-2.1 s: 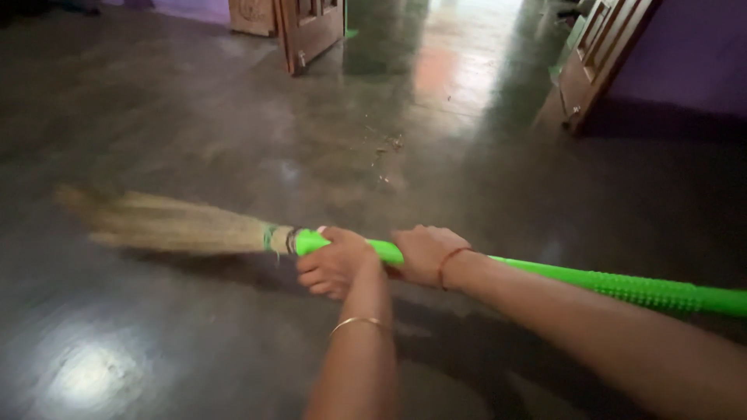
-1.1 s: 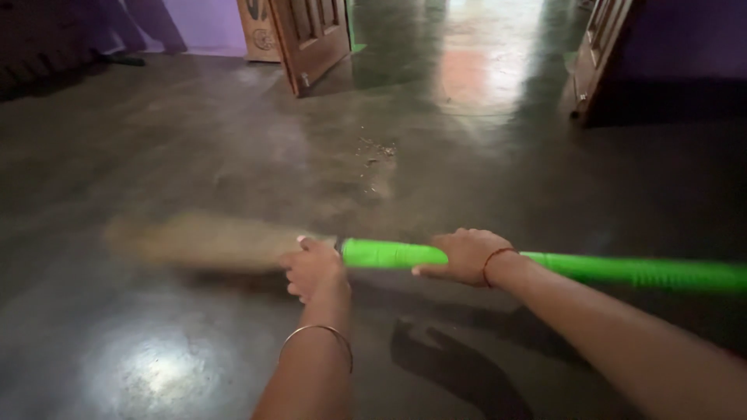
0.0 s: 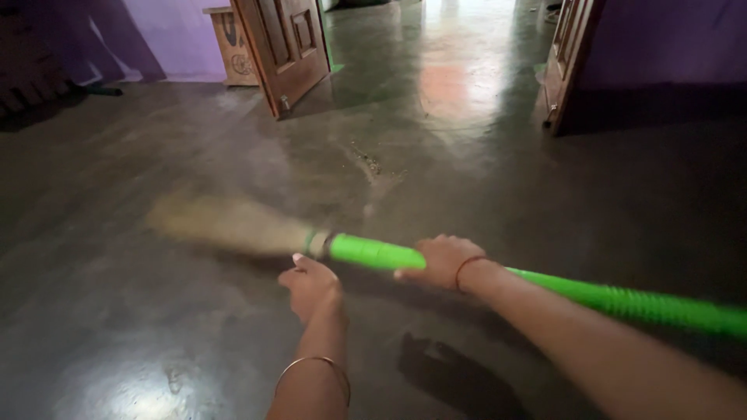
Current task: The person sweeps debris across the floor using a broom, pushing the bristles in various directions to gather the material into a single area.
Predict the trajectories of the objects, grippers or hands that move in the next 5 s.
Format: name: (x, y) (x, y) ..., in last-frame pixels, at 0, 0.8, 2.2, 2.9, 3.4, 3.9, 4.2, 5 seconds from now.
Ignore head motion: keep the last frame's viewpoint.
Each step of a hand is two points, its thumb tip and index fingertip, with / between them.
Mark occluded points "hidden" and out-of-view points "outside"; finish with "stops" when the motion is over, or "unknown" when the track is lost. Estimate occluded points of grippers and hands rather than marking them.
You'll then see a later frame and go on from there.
grass broom with green handle: (368, 252) (408, 222) (408, 267) (362, 243) (387, 240) (381, 212) (253, 277) (353, 200)
left hand: (298, 255)/(298, 277) (292, 260)/(295, 277) (351, 270)/(347, 289) (354, 245)/(347, 265) (381, 239)/(393, 255) (335, 256)/(344, 275) (279, 270)/(286, 295) (320, 263)/(333, 284)
right hand: (396, 277)/(421, 261) (430, 252)/(458, 249) (436, 281)/(455, 269) (396, 282)/(416, 265) (436, 272)/(435, 244) (391, 252)/(414, 247) (314, 311)/(305, 279) (360, 223)/(374, 230)

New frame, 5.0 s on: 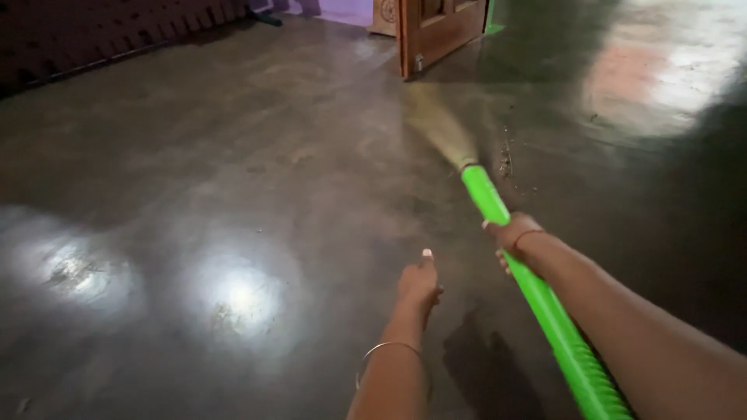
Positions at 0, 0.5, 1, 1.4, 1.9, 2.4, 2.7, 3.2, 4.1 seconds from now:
grass broom with green handle: (484, 194) (409, 204) (475, 215) (534, 169) (403, 196) (477, 204) (517, 281) (479, 215) (520, 211)
left hand: (425, 249)/(431, 275) (370, 280)/(385, 302) (439, 248)/(447, 267) (429, 250)/(436, 272) (432, 235)/(410, 229) (427, 272)/(422, 242) (439, 293)/(454, 270) (448, 257)/(440, 245) (492, 254)/(486, 254)
right hand: (483, 222)/(496, 233) (418, 256)/(441, 244) (489, 255)/(509, 256) (515, 206)/(527, 223) (458, 218)/(456, 236) (448, 206)/(446, 226) (454, 206)/(453, 228) (475, 195)/(465, 225) (503, 200)/(500, 214)

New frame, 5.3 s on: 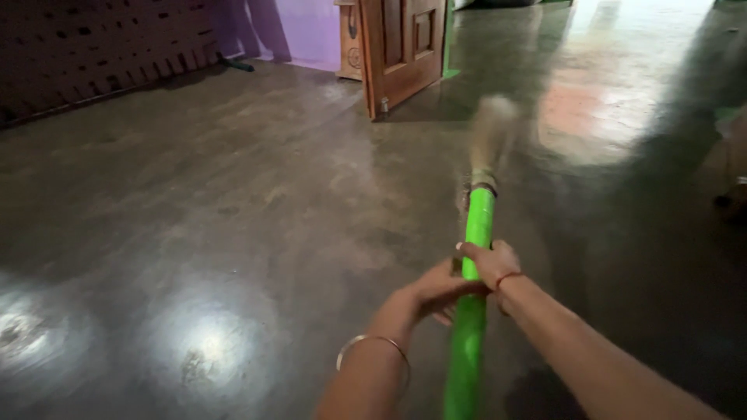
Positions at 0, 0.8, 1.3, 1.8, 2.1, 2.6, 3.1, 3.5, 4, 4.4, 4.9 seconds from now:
grass broom with green handle: (480, 219) (536, 334) (612, 300) (555, 224) (450, 261) (487, 262) (362, 226) (260, 320) (404, 225) (368, 211) (211, 308)
left hand: (488, 284)/(477, 274) (428, 278)/(424, 282) (460, 293)/(457, 296) (438, 293)/(436, 296) (419, 275)/(414, 275) (405, 267)/(405, 283) (369, 251)/(377, 272) (288, 287)/(308, 301) (333, 270)/(347, 286) (340, 267)/(356, 285) (278, 283)/(294, 298)
right hand: (462, 246)/(479, 251) (570, 359)/(577, 321) (632, 331)/(653, 310) (553, 248)/(585, 241) (473, 291)/(493, 271) (489, 284)/(519, 288) (385, 267)/(394, 258) (340, 312)/(370, 285) (436, 255)/(469, 282) (401, 272)/(423, 274) (322, 317)/(362, 299)

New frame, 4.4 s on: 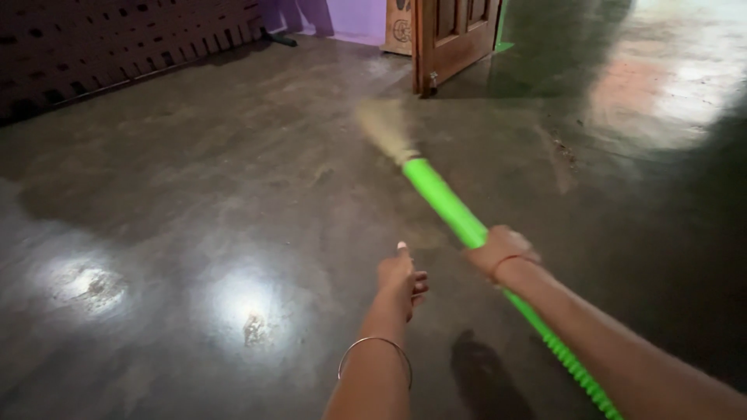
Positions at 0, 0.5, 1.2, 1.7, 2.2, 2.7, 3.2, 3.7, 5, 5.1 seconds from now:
grass broom with green handle: (432, 188) (280, 277) (413, 174) (172, 284) (196, 349) (360, 210) (144, 339) (199, 357) (165, 315) (227, 275)
left hand: (401, 244)/(415, 263) (339, 256)/(353, 272) (430, 232)/(447, 254) (327, 252)/(317, 281) (320, 271)/(327, 295) (378, 264)/(398, 285) (251, 310)/(230, 319) (246, 328)/(235, 349) (250, 317)/(270, 337) (261, 311)/(280, 330)
right hand: (466, 252)/(488, 256) (394, 292)/(430, 276) (449, 251)/(476, 268) (372, 288)/(365, 267) (373, 289)/(368, 269) (431, 271)/(469, 263) (321, 338)/(354, 307) (345, 367)/(384, 341) (288, 354)/(320, 337) (323, 332)/(363, 341)

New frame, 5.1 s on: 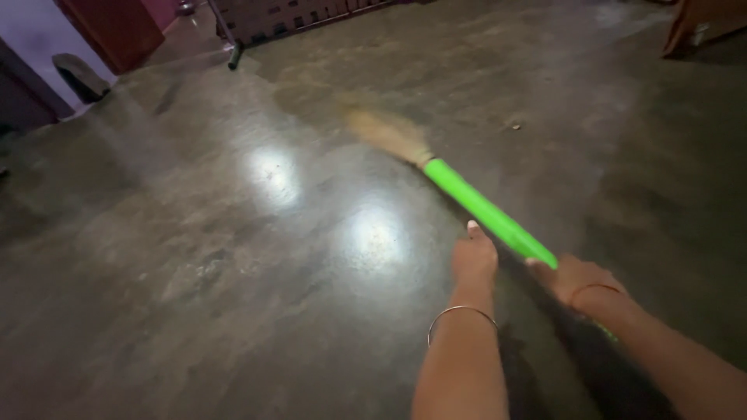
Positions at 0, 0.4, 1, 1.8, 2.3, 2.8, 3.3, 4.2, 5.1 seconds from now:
grass broom with green handle: (454, 186) (639, 163) (426, 157) (478, 172) (646, 131) (391, 162) (396, 175) (667, 129) (417, 140)
left hand: (472, 224)/(475, 248) (494, 231)/(503, 258) (481, 213)/(484, 229) (485, 219)/(497, 236) (501, 219)/(514, 239) (470, 205)/(462, 219) (462, 214)/(468, 228) (535, 203)/(541, 216) (452, 207)/(473, 219)
right hand: (529, 260)/(558, 284) (649, 233)/(644, 268) (499, 234)/(509, 256) (559, 241)/(597, 279) (617, 202)/(613, 233) (481, 234)/(504, 258) (471, 232)/(501, 255) (607, 199)/(593, 229) (458, 187)/(461, 196)

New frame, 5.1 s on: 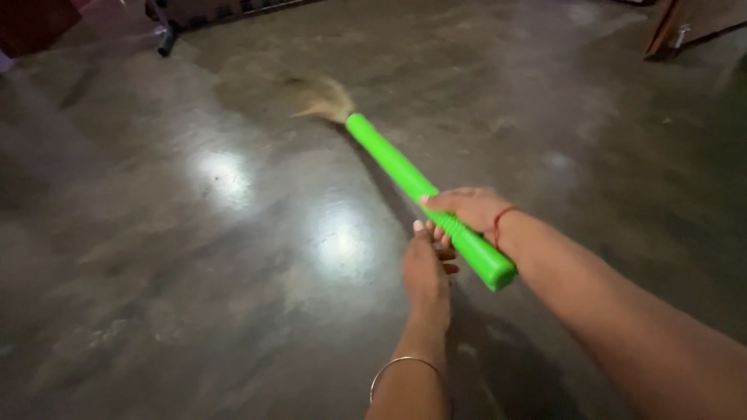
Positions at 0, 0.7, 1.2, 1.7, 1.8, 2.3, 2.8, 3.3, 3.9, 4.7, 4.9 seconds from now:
grass broom with green handle: (373, 142) (587, 143) (609, 173) (701, 203) (737, 203) (675, 195) (730, 226) outside (630, 212) outside outside
left hand: (417, 225)/(442, 237) (529, 215)/(535, 237) (666, 289)/(647, 306) (599, 261)/(587, 271) (613, 268)/(598, 277) (625, 251)/(615, 248) (696, 263)/(692, 257) (730, 250)/(718, 251) (640, 275)/(630, 296) (700, 263)/(696, 285) (717, 255)/(733, 288)
right hand: (423, 200)/(428, 210) (570, 214)/(555, 244) (629, 222)/(613, 252) (720, 272)/(720, 310) (743, 264)/(742, 304) (702, 288)/(711, 320) outside outside (706, 291)/(702, 312) outside outside

